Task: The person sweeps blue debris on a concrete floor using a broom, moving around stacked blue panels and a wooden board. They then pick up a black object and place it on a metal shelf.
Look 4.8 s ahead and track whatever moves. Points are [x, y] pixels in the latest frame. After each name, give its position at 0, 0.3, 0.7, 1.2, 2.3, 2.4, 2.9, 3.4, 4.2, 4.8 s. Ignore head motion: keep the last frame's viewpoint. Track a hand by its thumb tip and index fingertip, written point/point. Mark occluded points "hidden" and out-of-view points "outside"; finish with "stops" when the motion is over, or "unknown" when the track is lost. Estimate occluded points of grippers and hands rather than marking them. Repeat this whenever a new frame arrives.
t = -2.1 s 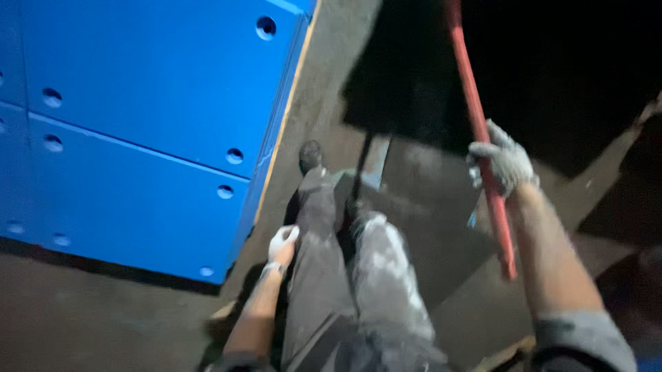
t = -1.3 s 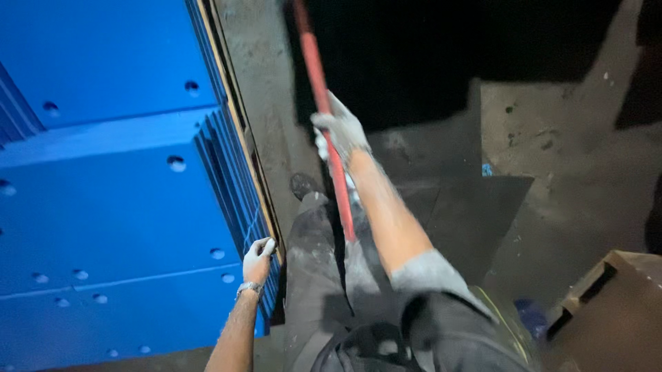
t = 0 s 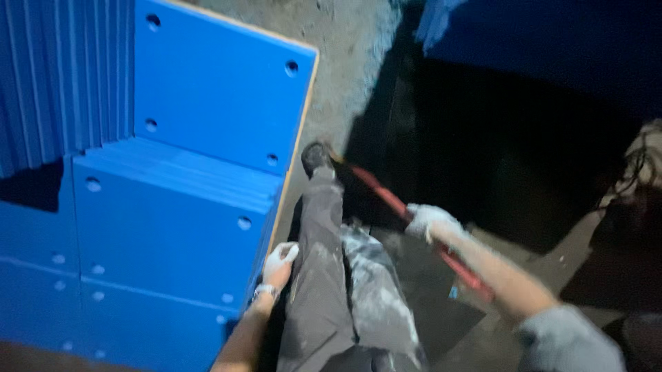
red-handled broom: [393, 203] [401, 42] outside outside outside outside outside outside outside outside
left hand: [296, 247]/[296, 244] [286, 223]/[289, 221] [262, 204]/[266, 203] [269, 185]/[275, 186] [276, 89]/[279, 97] [277, 84]/[279, 91] outside/[213, 5] outside outside outside
right hand: [407, 228]/[407, 215] [426, 51]/[433, 38] outside outside [401, 22]/[403, 26] [399, 19]/[395, 35] outside outside outside outside

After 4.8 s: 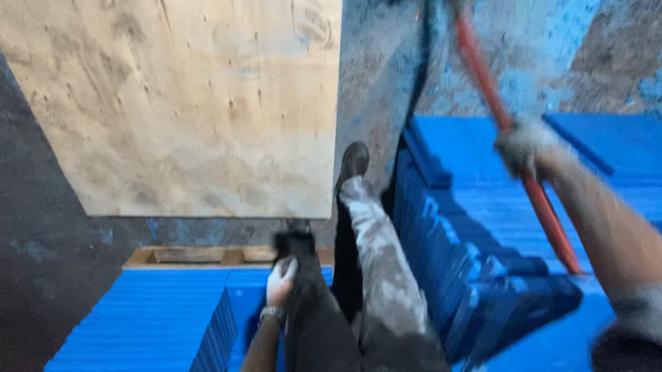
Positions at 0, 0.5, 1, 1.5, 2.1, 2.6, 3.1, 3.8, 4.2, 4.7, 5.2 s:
red-handled broom: [496, 109] [512, 93] [488, 116] [474, 100] [525, 38] outside outside outside outside outside outside
left hand: [293, 260]/[294, 256] [317, 239]/[315, 236] [328, 229]/[326, 227] [320, 225]/[318, 224] [302, 207]/[300, 207] [312, 163]/[307, 166] [353, 68]/[344, 74] [400, 70]/[392, 76] [406, 80]/[397, 86] [414, 73]/[405, 78] [407, 82]/[399, 89]
right hand: [494, 148]/[494, 141] [524, 123]/[524, 115] [503, 145]/[502, 128] [492, 137]/[490, 108] [530, 83]/[529, 64] outside outside outside outside outside outside

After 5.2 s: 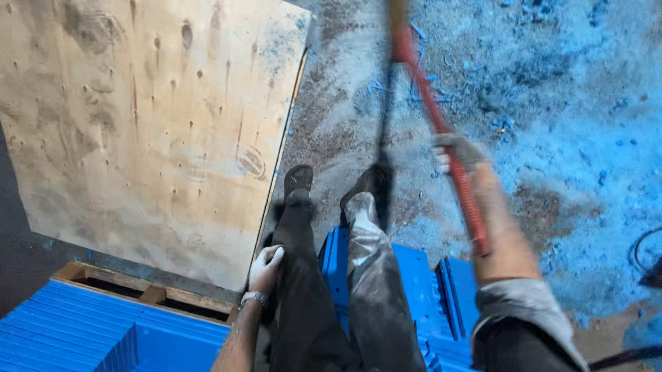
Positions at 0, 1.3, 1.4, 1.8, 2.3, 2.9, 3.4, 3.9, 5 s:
red-handled broom: [432, 110] [451, 192] [445, 201] [630, 139] [521, 156] [448, 117] [442, 65] [594, 21] outside
left hand: [281, 250]/[281, 247] [297, 237]/[294, 235] [298, 235]/[295, 233] [301, 234]/[299, 232] [314, 224]/[310, 222] [310, 202]/[306, 202] [325, 158]/[323, 158] [291, 153]/[290, 154] [360, 90]/[353, 97]
right hand: [441, 135]/[433, 138] [458, 228]/[459, 205] [455, 232]/[456, 210] [610, 178]/[628, 155] [529, 187]/[526, 170] [461, 152]/[460, 129] [450, 110]/[461, 80] [569, 54]/[571, 62] outside

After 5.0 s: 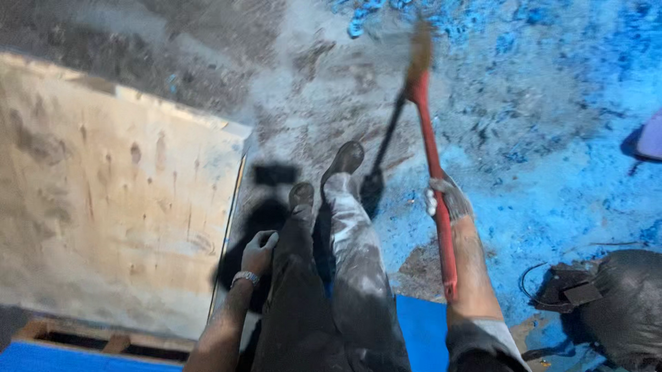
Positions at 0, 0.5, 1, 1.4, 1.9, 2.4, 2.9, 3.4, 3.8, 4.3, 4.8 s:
red-handled broom: [430, 147] [368, 103] [382, 106] [501, 118] [357, 83] [392, 68] [448, 10] outside outside [386, 15] [490, 47]
left hand: [276, 235]/[274, 232] [299, 216]/[295, 213] [302, 219]/[297, 217] [294, 206]/[289, 202] [292, 211]/[289, 209] [268, 181]/[266, 181] [246, 95]/[245, 99] [269, 66]/[265, 73] [264, 48]/[260, 56] [279, 58]/[275, 63] [273, 67]/[269, 73]
right hand: [431, 181]/[431, 177] [386, 137]/[385, 126] [386, 140]/[384, 127] [491, 143]/[488, 148] [371, 124]/[368, 128] [394, 101]/[383, 111] [441, 15]/[433, 19] outside outside/[497, 1] [383, 25]/[381, 30] [470, 68]/[469, 63]

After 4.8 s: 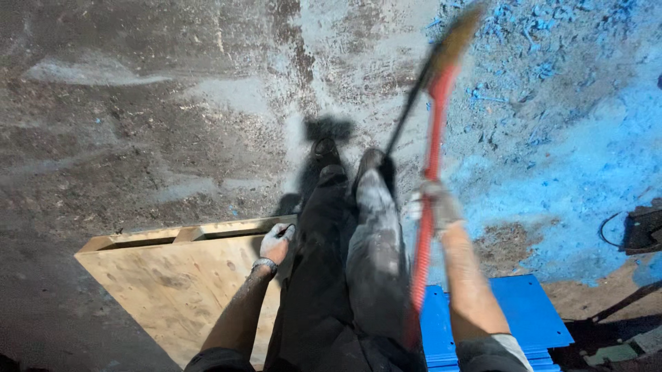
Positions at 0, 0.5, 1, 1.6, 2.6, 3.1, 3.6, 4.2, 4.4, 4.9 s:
red-handled broom: [432, 165] [384, 75] [392, 82] outside outside outside outside outside outside outside
left hand: [292, 228]/[291, 227] [282, 205]/[283, 205] [287, 153]/[285, 152] [229, 65]/[224, 59] [144, 10]/[148, 17] outside outside outside outside outside
right hand: [423, 188]/[422, 181] [384, 100]/[384, 102] [387, 101]/[386, 97] [332, 7]/outside [464, 24]/[475, 15] outside outside outside outside outside

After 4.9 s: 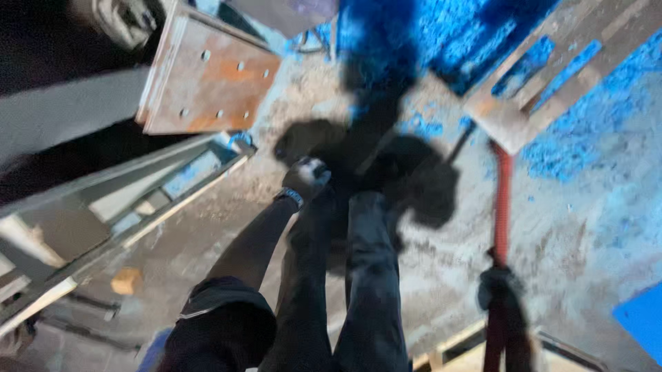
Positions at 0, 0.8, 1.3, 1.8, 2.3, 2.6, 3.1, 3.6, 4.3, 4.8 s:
red-handled broom: [502, 222] [420, 172] [397, 154] [398, 153] [367, 172] [418, 159] [399, 176] [531, 206] [442, 139] [362, 157]
dark looped cable: [319, 39] [283, 81] [305, 78] [307, 79] [299, 79] [292, 69] [283, 69] [290, 66] [297, 69] [295, 71]
left hand: [330, 171]/[323, 163] [294, 144]/[289, 131] [312, 132]/[305, 126] [310, 136]/[310, 128] [311, 142]/[312, 125] [290, 111]/[280, 116] [269, 103]/[260, 110] [273, 107]/[262, 110] [281, 116]/[271, 121] [282, 121]/[274, 124]
right hand: [490, 268]/[489, 258] [425, 230]/[425, 220] [394, 194]/[397, 182] [393, 161]/[392, 154] [360, 169]/[359, 158] [408, 172]/[403, 178] [395, 173]/[391, 168] [522, 229]/[516, 228] [437, 134]/[435, 135] [360, 169]/[361, 153]

